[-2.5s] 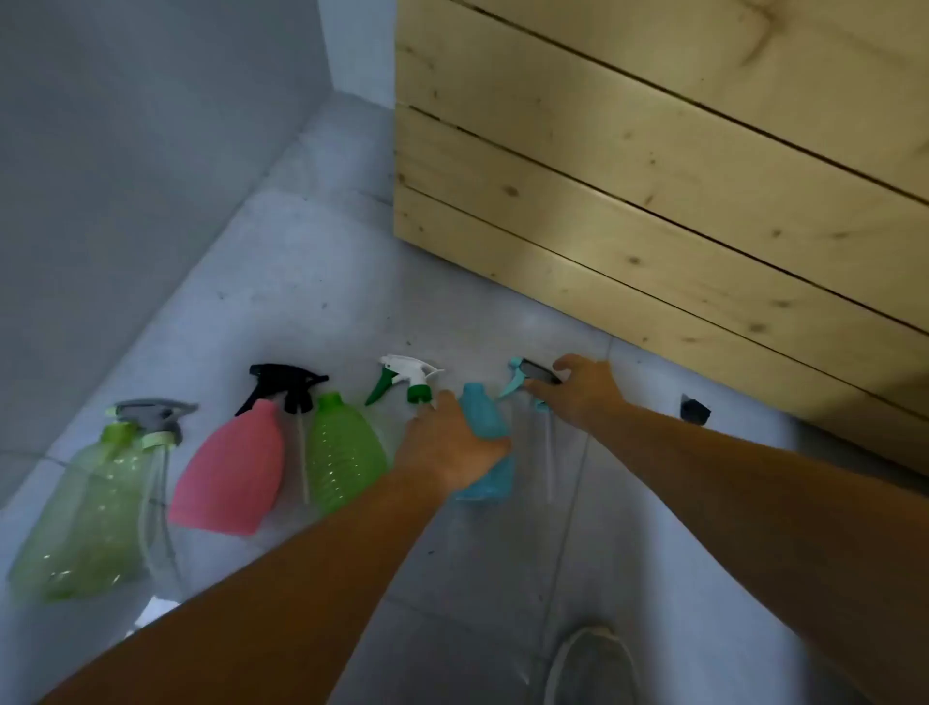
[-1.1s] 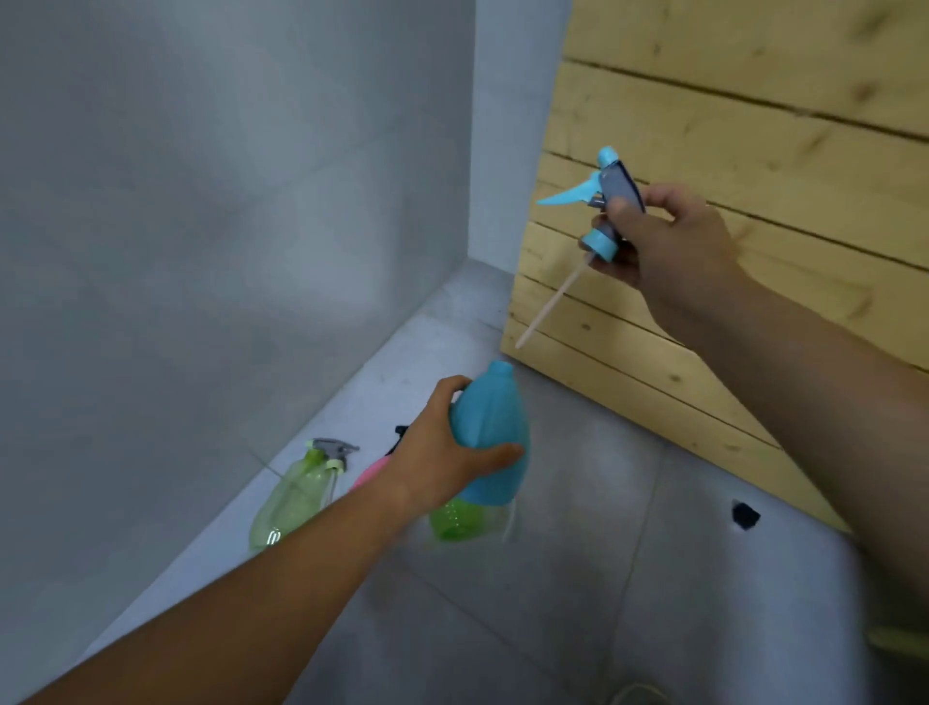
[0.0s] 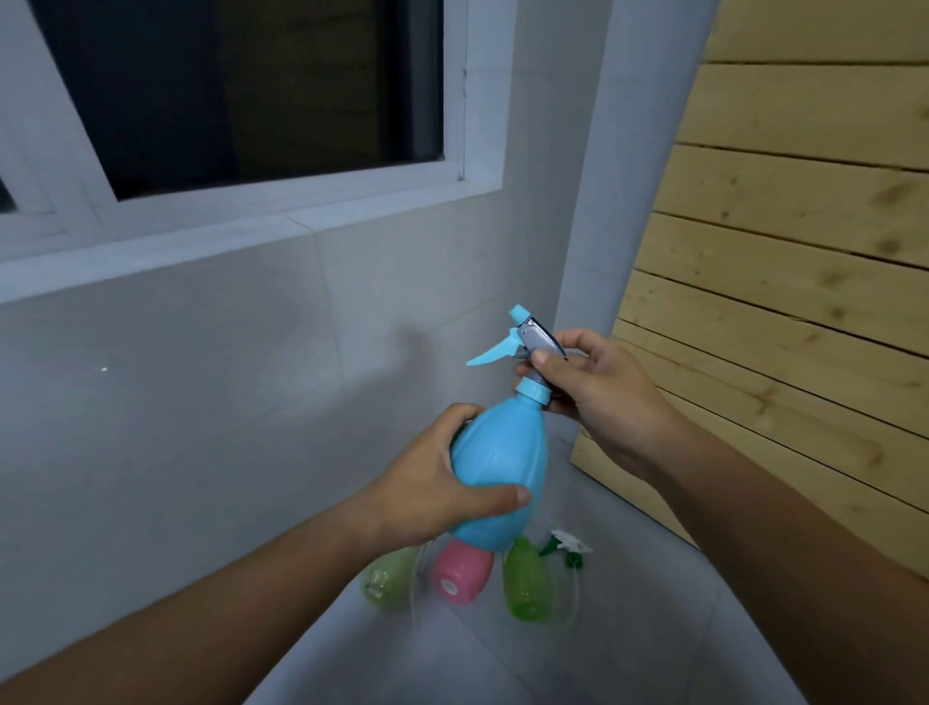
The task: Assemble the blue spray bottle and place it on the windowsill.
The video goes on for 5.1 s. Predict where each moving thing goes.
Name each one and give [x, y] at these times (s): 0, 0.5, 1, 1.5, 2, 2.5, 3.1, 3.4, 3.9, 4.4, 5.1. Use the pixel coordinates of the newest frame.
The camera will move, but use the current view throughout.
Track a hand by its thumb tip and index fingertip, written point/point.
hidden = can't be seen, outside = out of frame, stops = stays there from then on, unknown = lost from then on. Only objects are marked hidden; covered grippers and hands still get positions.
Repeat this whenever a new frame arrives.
blue bottle body: [501, 468] [497, 461] [502, 466] [511, 469] [516, 471] [512, 469] [502, 471] [506, 465] [506, 464] [464, 382] [386, 142]
blue and gray spray head: [533, 342] [537, 345] [540, 349] [543, 338] [533, 345] [534, 347] [529, 342] [523, 339] [524, 336] [441, 260] [369, 34]
left hand: [527, 496]/[501, 422] [522, 486]/[504, 409] [537, 491]/[510, 418] [534, 484]/[525, 417] [531, 471]/[516, 429] [527, 447]/[511, 431] [525, 444]/[513, 437] [548, 454]/[503, 429] [541, 451]/[515, 420] [465, 350]/[461, 347] [383, 137]/[368, 127]
right hand: [534, 353]/[534, 348] [532, 385]/[532, 362] [531, 387]/[535, 324] [544, 390]/[534, 309] [528, 385]/[532, 337] [530, 378]/[527, 360] [528, 378]/[521, 357] [523, 371]/[514, 351] [524, 367]/[514, 347] [508, 351]/[505, 330] [394, 144]/[409, 118]

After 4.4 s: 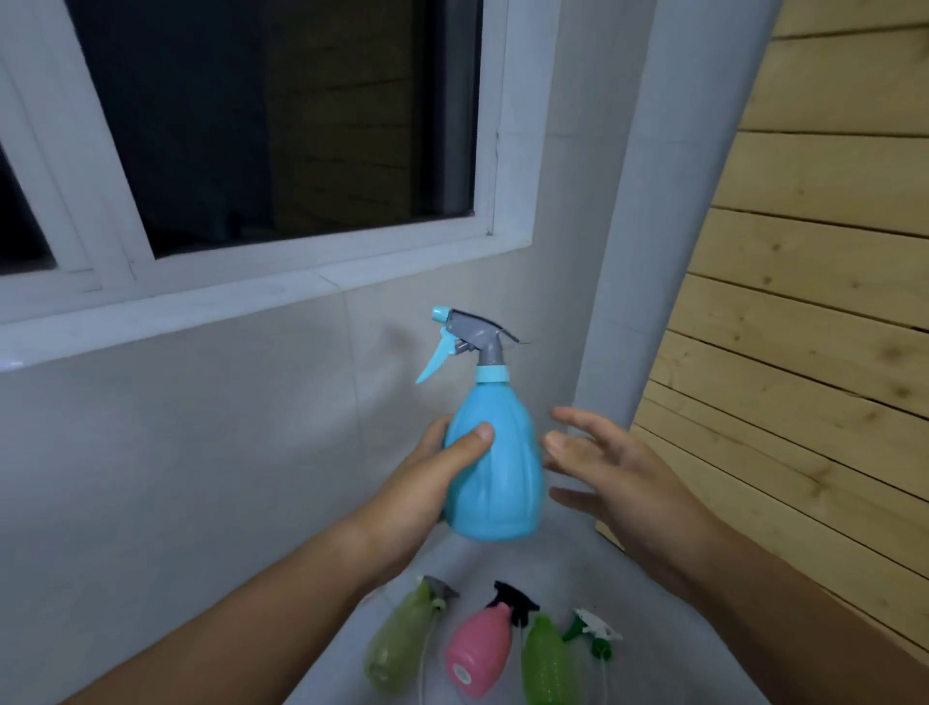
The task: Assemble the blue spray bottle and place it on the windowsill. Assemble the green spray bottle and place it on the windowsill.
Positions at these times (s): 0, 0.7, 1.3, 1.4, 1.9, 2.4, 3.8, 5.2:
blue bottle body: [493, 465] [421, 208] [416, 220] stops
blue and gray spray head: [475, 336] [409, 106] [404, 133] stops
green ribbed bottle body: [547, 663] [547, 663] [547, 663] [547, 663] [547, 663] [547, 663] [565, 670] [533, 572]
white and green spray head: [594, 629] [594, 629] [594, 629] [594, 629] [594, 629] [594, 629] [594, 633] [605, 405]
left hand: [497, 435]/[491, 422] [419, 203]/[403, 192] [415, 215]/[396, 197] [414, 214]/[394, 196] [393, 216]/[356, 199] [523, 436]/[507, 431] [577, 643]/[553, 651] [558, 611]/[529, 534]
right hand: [546, 441]/[540, 410] [429, 210]/[445, 185] [425, 225]/[440, 199] [423, 226]/[439, 200] [440, 230]/[466, 201] [553, 431]/[559, 427] [590, 639]/[609, 636] [598, 414]/[610, 409]

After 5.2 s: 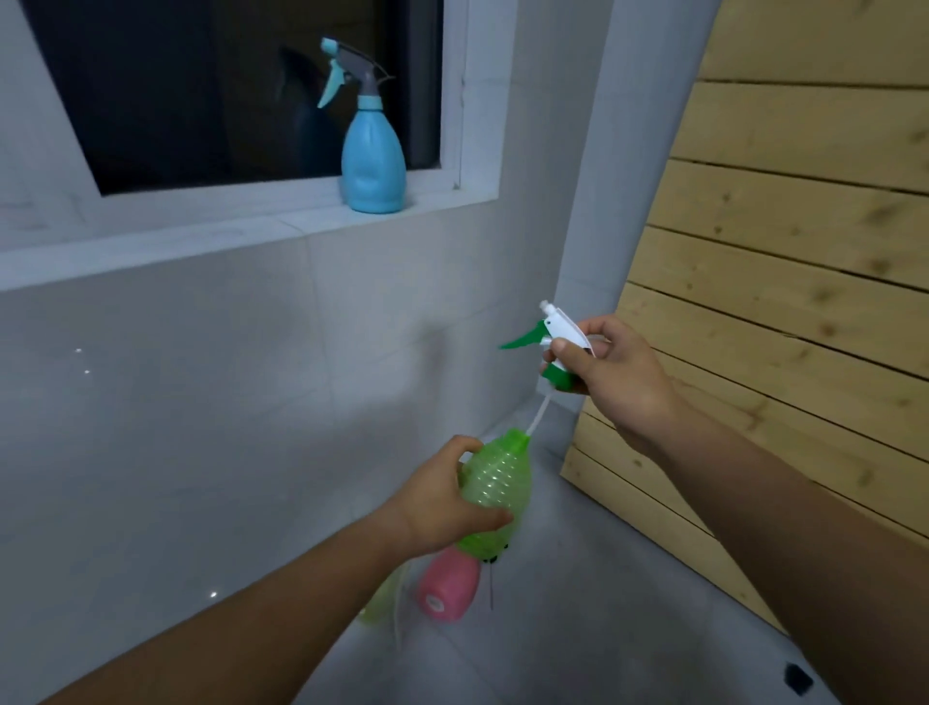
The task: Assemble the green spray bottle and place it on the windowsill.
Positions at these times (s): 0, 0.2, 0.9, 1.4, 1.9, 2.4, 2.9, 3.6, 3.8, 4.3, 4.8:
green ribbed bottle body: [495, 491] [500, 480] [474, 483] [487, 488] [494, 490] [499, 496] [497, 491] [497, 481] [498, 476] [496, 470] [492, 453]
white and green spray head: [560, 336] [538, 353] [521, 356] [528, 362] [534, 366] [538, 373] [542, 366] [540, 362] [535, 349] [521, 339] [522, 336]
left hand: [517, 521]/[492, 460] [510, 507]/[493, 448] [495, 495]/[491, 437] [499, 494]/[501, 447] [510, 493]/[511, 444] [515, 503]/[517, 449] [512, 493]/[518, 442] [516, 489]/[512, 434] [513, 485]/[514, 438] [519, 480]/[515, 429] [518, 463]/[497, 416]
right hand: [553, 343]/[565, 339] [529, 360]/[539, 355] [512, 378]/[526, 367] [524, 398]/[520, 375] [521, 399]/[521, 377] [510, 401]/[510, 387] [517, 399]/[510, 387] [519, 396]/[515, 379] [537, 381]/[516, 379] [516, 382]/[491, 372] [510, 376]/[491, 373]

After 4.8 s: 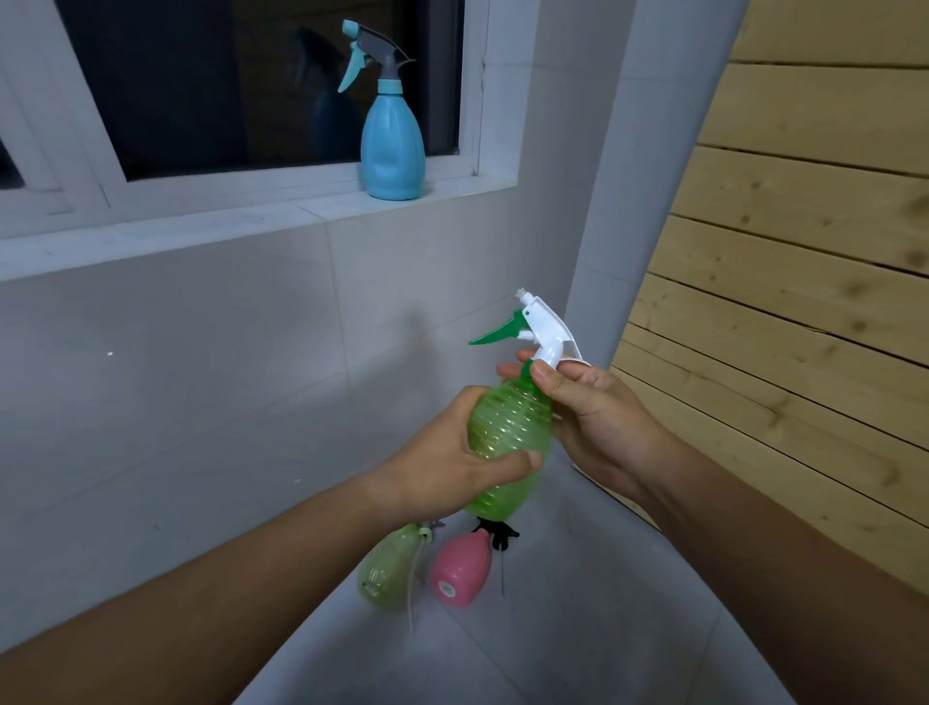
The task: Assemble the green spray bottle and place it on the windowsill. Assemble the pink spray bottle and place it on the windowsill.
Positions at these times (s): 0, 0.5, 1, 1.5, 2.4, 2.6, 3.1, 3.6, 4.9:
green ribbed bottle body: [508, 443] [416, 305] [321, 155] [321, 169] [316, 162] stops
white and green spray head: [544, 327] [400, 166] outside [279, 38] stops
pink bottle body: [460, 568] [460, 568] [460, 568] [460, 568] [460, 568] [460, 568] [460, 568] [470, 557] [483, 512]
black spray head: [498, 532] [498, 532] [498, 532] [498, 532] [498, 532] [498, 532] [498, 532] [498, 532] [531, 454]
left hand: [536, 454]/[515, 407] [405, 286]/[390, 268] [310, 127]/[305, 120] [307, 142]/[308, 141] [288, 131]/[254, 134] [355, 237]/[348, 241] [476, 508]/[456, 501] [487, 550]/[458, 534] [494, 519]/[469, 483]
right hand: [530, 366]/[510, 363] [418, 290]/[411, 255] [319, 121]/[323, 107] [319, 131]/[319, 122] [371, 164]/[375, 149] [448, 259]/[444, 254] [526, 493]/[532, 499] [502, 513]/[516, 515] [531, 454]/[530, 457]

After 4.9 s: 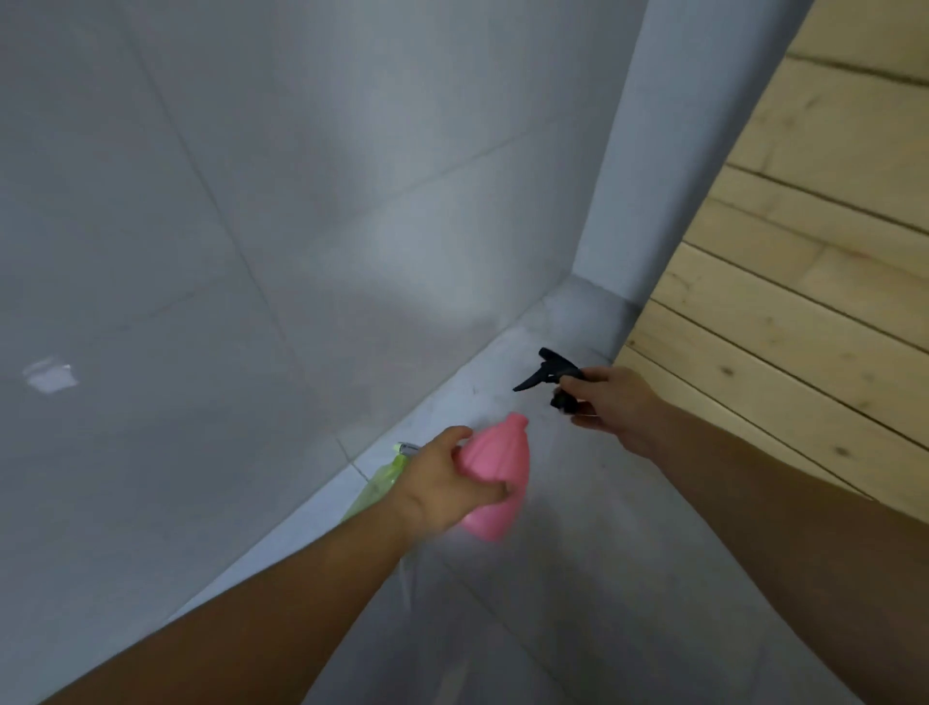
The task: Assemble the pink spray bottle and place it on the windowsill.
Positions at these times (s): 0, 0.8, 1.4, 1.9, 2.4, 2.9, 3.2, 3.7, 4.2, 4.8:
pink bottle body: [495, 475] hidden hidden hidden hidden outside hidden hidden hidden hidden
black spray head: [557, 375] outside [782, 66] [833, 107] [800, 212] [781, 206] [747, 166] hidden [740, 17] hidden
left hand: [512, 486]/[473, 427] [526, 603]/[464, 389] outside/[493, 386] [589, 688]/[534, 377] [618, 658]/[464, 328] [631, 613]/[472, 361] [636, 556]/[495, 427] [665, 650]/[555, 404] [688, 615]/[507, 389] [694, 640]/[528, 359]
right hand: [562, 382]/[559, 384] outside/[876, 10] [721, 198]/[679, 187] [679, 332]/[656, 233] [646, 315]/[630, 297] [613, 274]/[618, 291] [616, 256]/[594, 284] [626, 248]/[585, 257] [624, 235]/[575, 234] [650, 225]/[600, 224]

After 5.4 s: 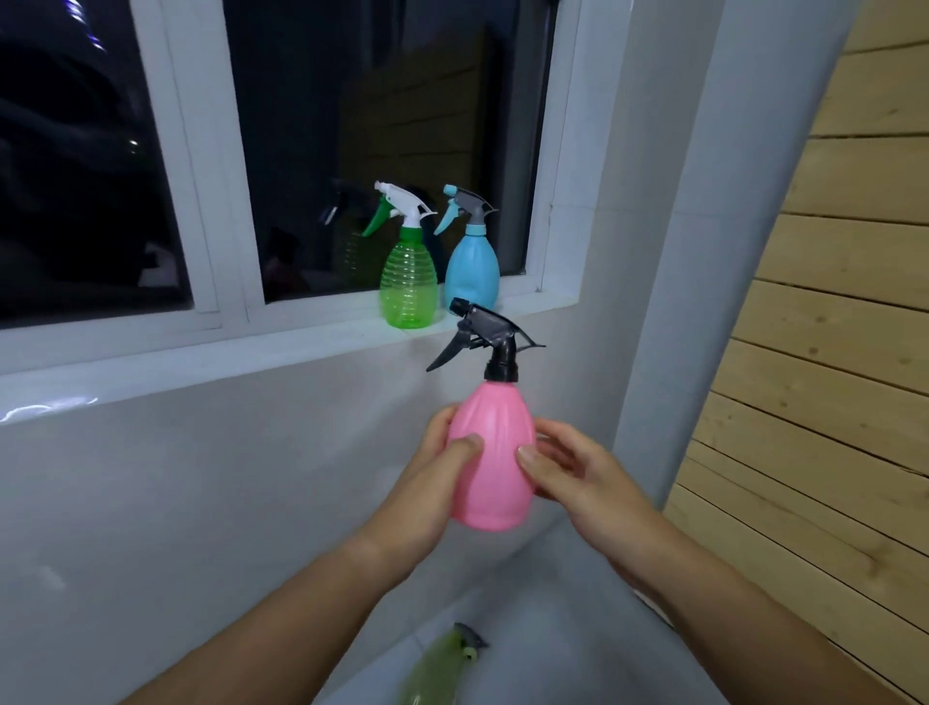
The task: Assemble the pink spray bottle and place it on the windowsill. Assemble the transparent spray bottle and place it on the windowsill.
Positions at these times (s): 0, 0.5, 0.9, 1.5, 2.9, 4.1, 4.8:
pink bottle body: [492, 456] [353, 293] [333, 294] stops
black spray head: [488, 333] [339, 190] [319, 203] stops
transparent yellowish bottle body: [436, 673] hidden hidden hidden [439, 653] [471, 616] [494, 607]
gray and pale green spray head: [470, 638] hidden hidden hidden [464, 626] [533, 540] [675, 425]
left hand: [478, 441]/[486, 411] [346, 286]/[338, 260] [323, 286]/[306, 270] [314, 288]/[290, 278] [451, 672]/[415, 660] [478, 646]/[464, 625] [492, 621]/[476, 573]
right hand: [516, 450]/[512, 424] [364, 284]/[376, 266] [343, 284]/[358, 261] [384, 301]/[402, 289] [461, 629]/[478, 644] [536, 548]/[535, 553] [669, 420]/[666, 431]

